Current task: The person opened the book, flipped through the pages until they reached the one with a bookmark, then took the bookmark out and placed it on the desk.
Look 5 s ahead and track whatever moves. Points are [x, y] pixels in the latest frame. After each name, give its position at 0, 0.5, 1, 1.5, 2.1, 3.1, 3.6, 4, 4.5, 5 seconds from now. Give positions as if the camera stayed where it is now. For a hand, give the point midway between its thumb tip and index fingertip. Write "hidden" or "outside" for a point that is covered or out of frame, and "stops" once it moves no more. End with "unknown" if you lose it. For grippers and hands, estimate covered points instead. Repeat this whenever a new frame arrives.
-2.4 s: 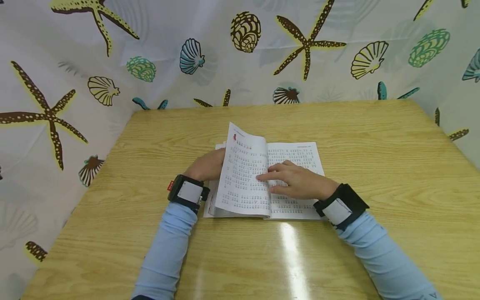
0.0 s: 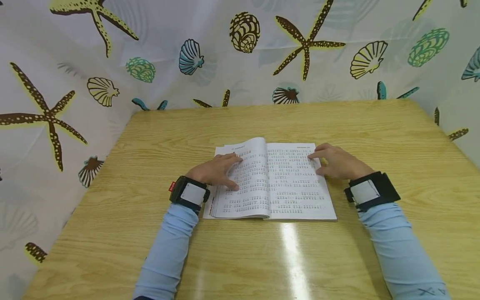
right hand: [311, 165] [315, 162] [313, 162] [313, 163] [307, 158] [264, 178] [266, 181] [266, 181] [266, 181] [298, 171]

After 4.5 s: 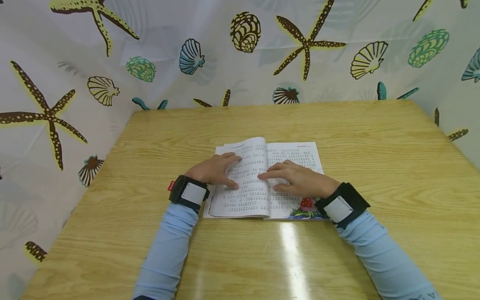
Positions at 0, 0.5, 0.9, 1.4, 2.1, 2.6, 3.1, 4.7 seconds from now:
right hand: [267, 180] [298, 171] [309, 165] [311, 165] [314, 164] [313, 162] [309, 159] [265, 182]

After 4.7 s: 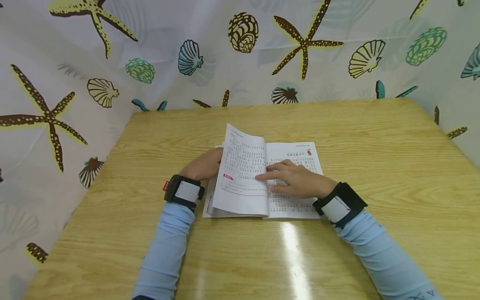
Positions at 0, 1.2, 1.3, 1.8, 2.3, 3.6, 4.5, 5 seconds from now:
right hand: [264, 181] [269, 177] [274, 175] [305, 164] [309, 162] [311, 162] [277, 154] [268, 180]

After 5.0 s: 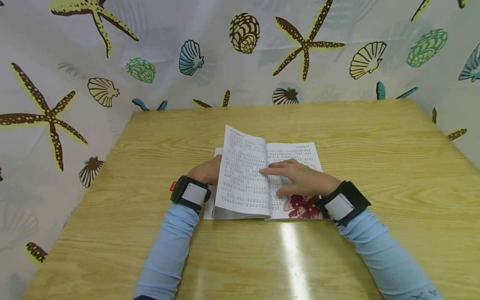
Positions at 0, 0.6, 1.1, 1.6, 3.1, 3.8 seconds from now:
right hand: [268, 180] [269, 179] [270, 179] [271, 178] [311, 163] [309, 163]

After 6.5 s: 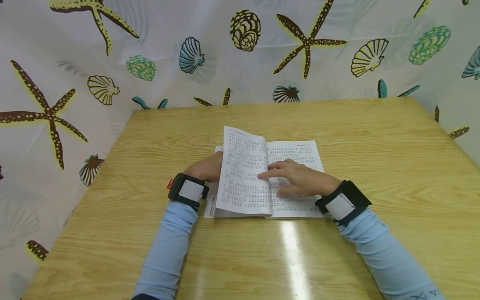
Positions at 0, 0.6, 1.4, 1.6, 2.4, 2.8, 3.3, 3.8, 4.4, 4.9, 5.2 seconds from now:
right hand: [268, 184] [268, 182] [279, 177] [290, 174] [311, 164] [314, 162] [314, 160] [314, 162] [312, 161] [298, 147] [288, 147]

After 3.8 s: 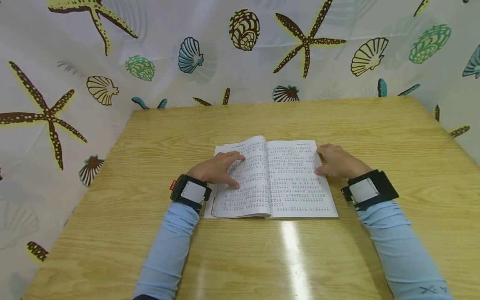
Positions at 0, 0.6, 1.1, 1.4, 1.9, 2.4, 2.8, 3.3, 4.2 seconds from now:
right hand: [314, 161] [311, 161] [297, 147] [287, 146] [271, 176] [271, 181] [270, 178] [271, 177] [299, 169]

